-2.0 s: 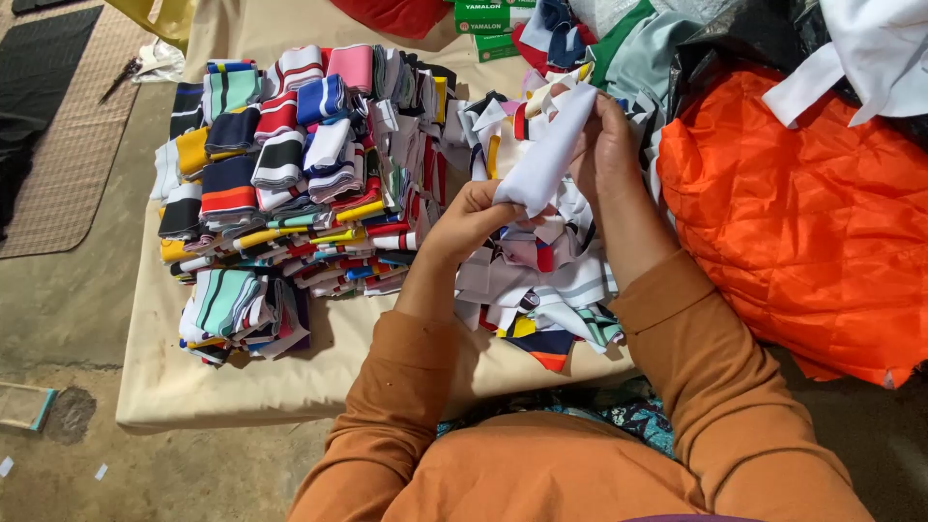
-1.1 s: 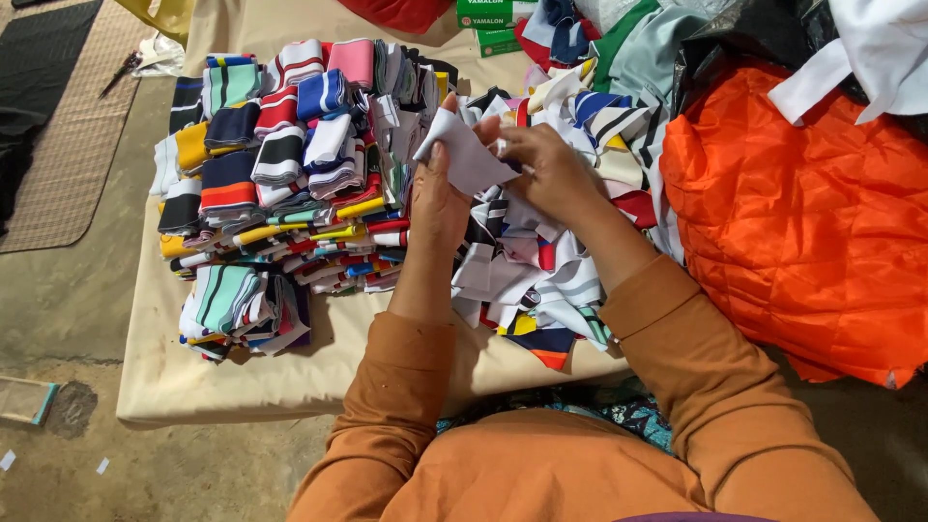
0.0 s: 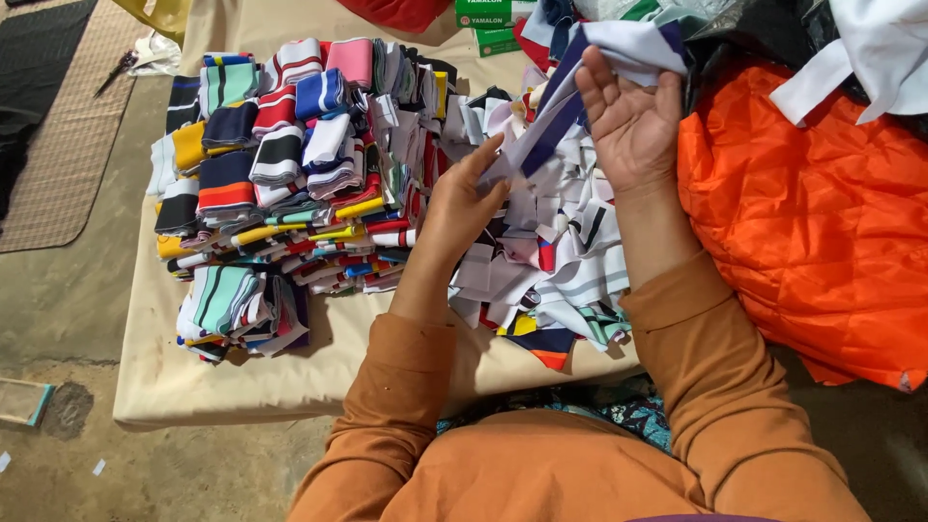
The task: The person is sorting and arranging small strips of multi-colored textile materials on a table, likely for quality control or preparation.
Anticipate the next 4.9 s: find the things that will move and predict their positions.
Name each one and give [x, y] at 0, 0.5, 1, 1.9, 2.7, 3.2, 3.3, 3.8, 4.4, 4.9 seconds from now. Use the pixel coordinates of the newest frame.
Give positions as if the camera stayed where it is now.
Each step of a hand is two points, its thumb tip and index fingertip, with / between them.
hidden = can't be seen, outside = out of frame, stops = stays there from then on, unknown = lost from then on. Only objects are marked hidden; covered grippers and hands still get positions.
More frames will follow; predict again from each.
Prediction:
white and purple fabric strip: [577, 84] [543, 162] [496, 166] [537, 133] [522, 201] [485, 197] [483, 197] [499, 204] stops
left hand: [505, 185]/[500, 132] [494, 164]/[513, 153] [480, 157]/[488, 142] [479, 175]/[491, 125] [471, 165]/[518, 190] [478, 156]/[478, 148] [480, 164]/[477, 151] [501, 170]/[510, 178] [510, 176]/[521, 171] [506, 170]/[518, 168]
right hand: [672, 67]/[622, 38] [548, 108]/[532, 106] [489, 185]/[509, 188] [578, 90]/[570, 71] [499, 172]/[489, 186] [496, 200]/[501, 202] [499, 191]/[493, 190] [510, 146]/[502, 158] [511, 151]/[510, 141] [507, 156]/[508, 157]

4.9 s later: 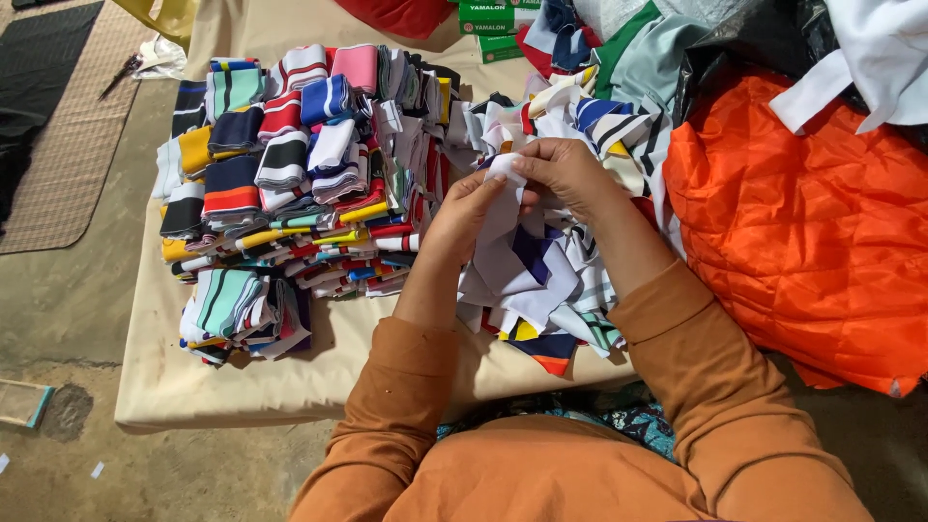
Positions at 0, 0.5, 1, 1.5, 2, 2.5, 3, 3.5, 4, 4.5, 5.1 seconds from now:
white and purple fabric strip: [502, 215] [497, 212] [495, 213] [501, 206] [504, 207] [496, 207] [499, 202] [507, 202] [505, 204] [501, 199] [509, 197]
left hand: [509, 176]/[520, 174] [488, 166]/[500, 175] [483, 165]/[496, 164] [493, 171]/[501, 160] [507, 166]/[516, 178] [473, 162]/[484, 166] [489, 185]/[492, 137] [496, 177]/[486, 132] [489, 170]/[498, 177] [483, 164]/[493, 163] [497, 170]/[487, 130]
right hand: [510, 162]/[511, 163] [500, 164]/[500, 156] [492, 177]/[483, 163] [506, 150]/[497, 137] [510, 144]/[510, 134] [497, 176]/[484, 164] [512, 146]/[492, 107] [497, 166]/[504, 154] [501, 168]/[501, 155] [509, 168]/[491, 154] [500, 163]/[500, 154]

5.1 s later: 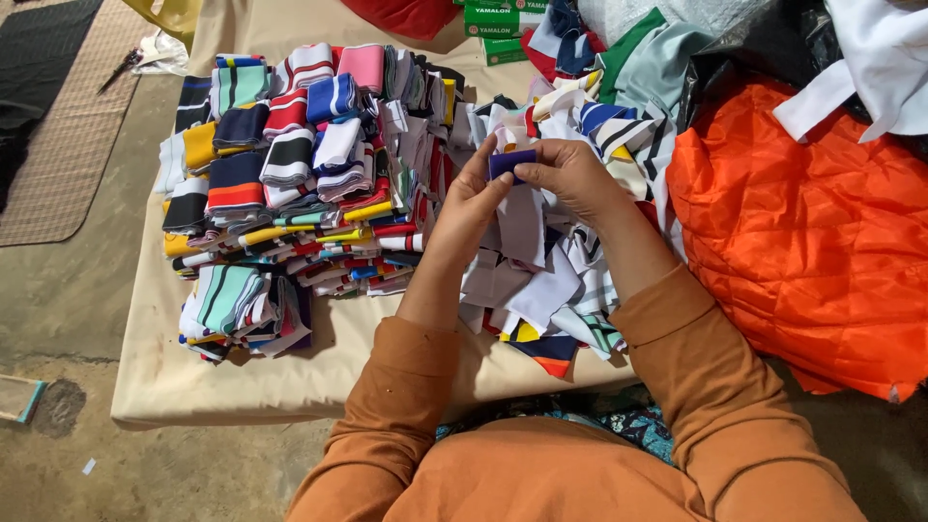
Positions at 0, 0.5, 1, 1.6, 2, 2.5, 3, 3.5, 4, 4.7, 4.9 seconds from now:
white and purple fabric strip: [518, 203] [519, 193] [506, 204] [514, 194] [535, 188] [527, 199] [515, 211] [510, 207] [524, 200] [508, 209] [510, 205]
left hand: [506, 176]/[496, 135] [510, 167]/[527, 191] [477, 164]/[503, 167] [508, 173]/[519, 153] [553, 251]/[565, 258] [514, 186]/[525, 184] [491, 176]/[504, 186] [502, 179]/[513, 162] [518, 192]/[526, 175] [482, 165]/[505, 172] [494, 183]/[505, 170]
right hand: [509, 169]/[509, 160] [520, 154]/[518, 138] [513, 178]/[500, 160] [513, 167]/[511, 165] [551, 126]/[547, 129] [524, 146]/[527, 146] [516, 171]/[511, 159] [535, 149]/[513, 124] [527, 147]/[525, 132] [521, 178]/[504, 164] [534, 170]/[506, 157]

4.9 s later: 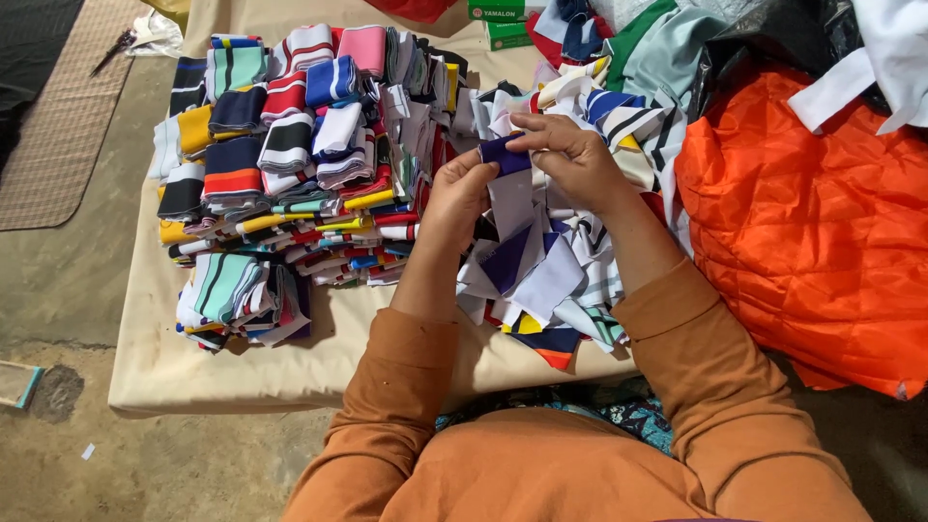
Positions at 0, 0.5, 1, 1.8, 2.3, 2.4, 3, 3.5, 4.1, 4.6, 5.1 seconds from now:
white and purple fabric strip: [510, 191] [519, 188] [526, 185] [517, 190] [526, 183] [528, 179] [518, 189] [513, 180] [537, 166] [555, 175] [527, 167]
left hand: [495, 169]/[506, 156] [505, 164]/[501, 117] [515, 172]/[527, 174] [507, 165]/[517, 150] [519, 175]/[522, 141] [524, 183]/[531, 158] [502, 158]/[516, 169] [504, 166]/[517, 153] [519, 170]/[518, 131] [534, 278]/[551, 280] [539, 179]/[545, 169]
right hand: [535, 156]/[508, 142] [513, 157]/[512, 146] [521, 140]/[524, 130] [541, 132]/[519, 109] [520, 141]/[517, 126] [521, 135]/[522, 119] [516, 155]/[515, 143] [544, 166]/[504, 137] [524, 138]/[524, 122] [567, 116]/[566, 107] [530, 141]/[534, 133]

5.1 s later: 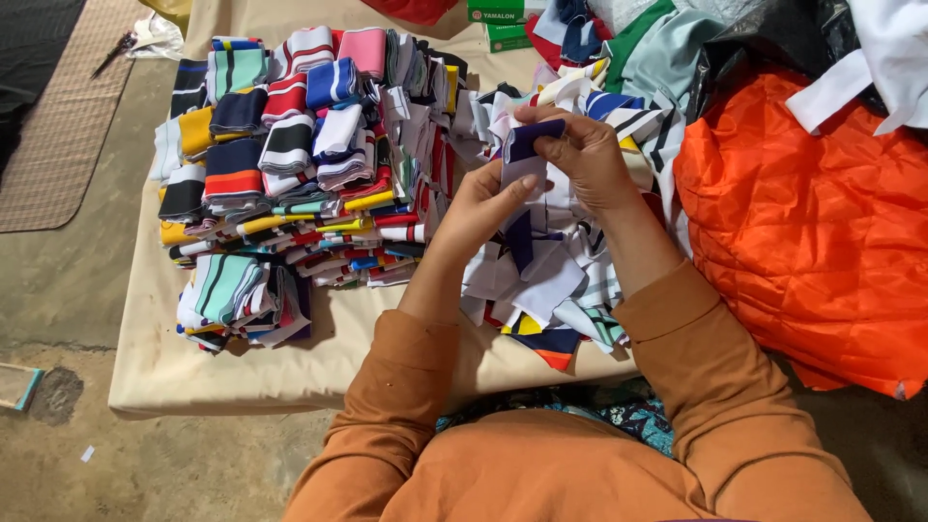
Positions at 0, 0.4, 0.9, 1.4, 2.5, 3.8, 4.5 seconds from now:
white and purple fabric strip: [526, 167] [521, 174] [512, 186] [521, 182] [526, 128] [533, 172] [521, 181]
left hand: [538, 178]/[544, 168] [523, 164]/[536, 173] [480, 161]/[508, 164] [516, 168]/[510, 123] [436, 154]/[443, 125] [514, 178]/[528, 174] [513, 163]/[524, 146]
right hand: [529, 141]/[533, 133] [514, 151]/[514, 138] [521, 161]/[504, 141] [520, 152]/[515, 125] [588, 103]/[581, 90] [528, 142]/[532, 133] [556, 123]/[527, 103]

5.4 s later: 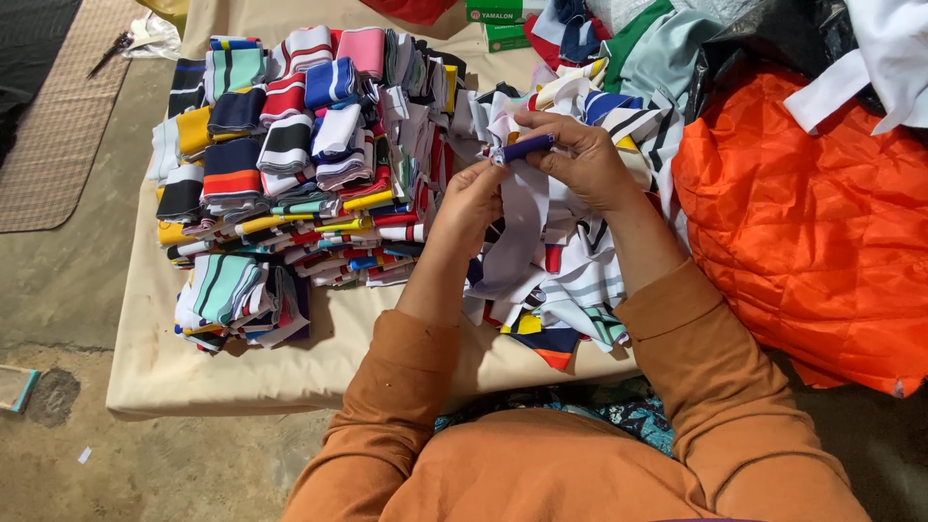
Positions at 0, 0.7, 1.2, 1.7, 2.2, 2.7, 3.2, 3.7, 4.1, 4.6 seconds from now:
white and purple fabric strip: [522, 181] [516, 177] [526, 173] [521, 177] [507, 173] [530, 159] [557, 162] [536, 167] [534, 172] [521, 182]
left hand: [507, 169]/[518, 169] [507, 165]/[513, 136] [512, 174]/[520, 147] [496, 161]/[514, 170] [502, 158]/[512, 138] [527, 184]/[533, 162] [550, 289]/[568, 286] [529, 180]/[500, 117] [522, 174]/[535, 168] [491, 150]/[517, 160]
right hand: [521, 158]/[518, 140] [546, 136]/[528, 107] [520, 147]/[522, 134] [518, 152]/[522, 134] [543, 136]/[529, 100] [534, 136]/[534, 120] [580, 104]/[585, 97] [541, 139]/[531, 113] [528, 144]/[534, 132] [528, 159]/[512, 133]

